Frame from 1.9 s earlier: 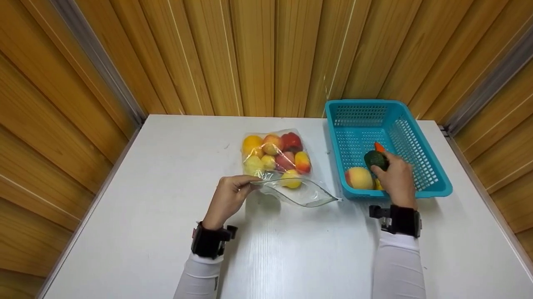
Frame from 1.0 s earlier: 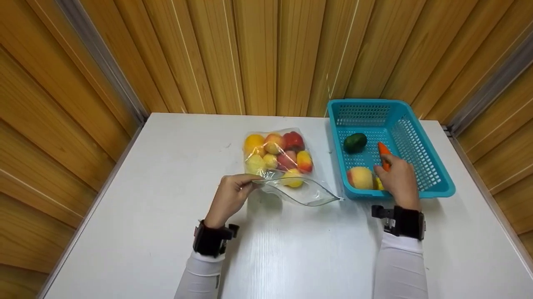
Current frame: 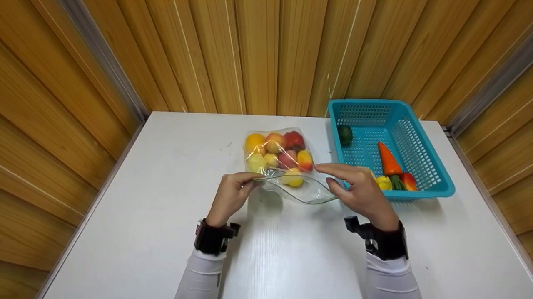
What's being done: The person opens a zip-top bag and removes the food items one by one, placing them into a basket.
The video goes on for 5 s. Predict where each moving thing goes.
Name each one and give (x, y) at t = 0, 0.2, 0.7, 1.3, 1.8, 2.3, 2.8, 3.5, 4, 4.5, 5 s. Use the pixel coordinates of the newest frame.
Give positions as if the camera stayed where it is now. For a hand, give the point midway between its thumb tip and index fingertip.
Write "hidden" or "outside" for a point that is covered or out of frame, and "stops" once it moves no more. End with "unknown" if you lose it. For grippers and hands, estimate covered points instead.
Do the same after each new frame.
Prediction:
yellow pear with stem: (293, 177) (293, 177) (293, 177) (290, 176) (290, 185) (293, 190) (297, 192) (303, 193) (309, 192) (321, 186) (350, 165)
right hand: (326, 177) (314, 190) (297, 190) (295, 183) (293, 185) (298, 197) (301, 199) (307, 197) (313, 195) (324, 188) (353, 168)

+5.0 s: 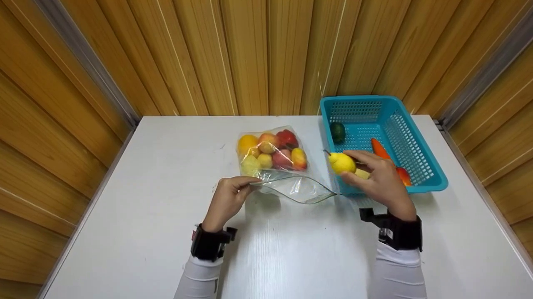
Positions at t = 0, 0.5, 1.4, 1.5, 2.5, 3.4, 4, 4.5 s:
yellow pear with stem: (342, 164) (365, 149) (374, 153) (373, 155) (372, 161) (356, 160) stops
right hand: (346, 166) (371, 151) (379, 153) (379, 156) (380, 163) (382, 161) (355, 154) (313, 191)

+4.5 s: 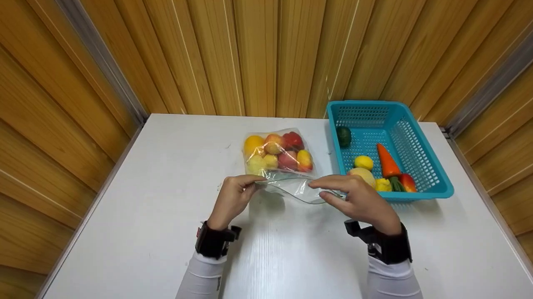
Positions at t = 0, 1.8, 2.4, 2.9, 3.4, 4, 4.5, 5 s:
red-yellow mango: (305, 160) hidden (303, 175) (301, 180) (300, 182) (300, 186) (301, 190) (311, 192)

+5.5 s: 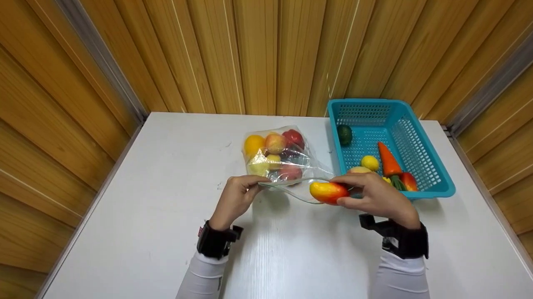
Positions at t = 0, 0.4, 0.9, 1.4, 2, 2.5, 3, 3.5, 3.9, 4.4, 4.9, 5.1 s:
red-yellow mango: (329, 192) (349, 167) (357, 154) (354, 157) stops
right hand: (337, 193) (358, 169) (365, 156) (362, 159) (359, 162) (346, 164) (334, 181) (314, 197) (301, 187) (290, 179) (293, 178) (295, 177)

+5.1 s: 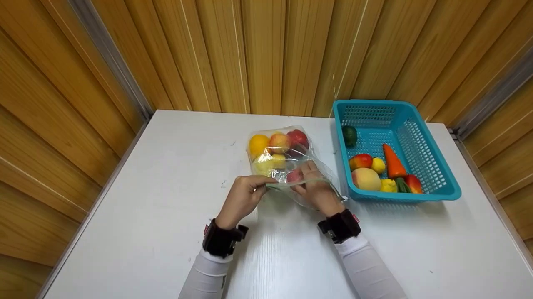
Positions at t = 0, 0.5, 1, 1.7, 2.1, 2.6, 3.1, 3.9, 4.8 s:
pinkish-red apple: (296, 177) (296, 178) (302, 190) (314, 195) (312, 194) (331, 188) (351, 170) (359, 141) (353, 145)
right hand: (299, 177) (299, 178) (301, 191) (316, 196) (316, 196) (336, 188) (363, 168) (365, 141) (360, 145)

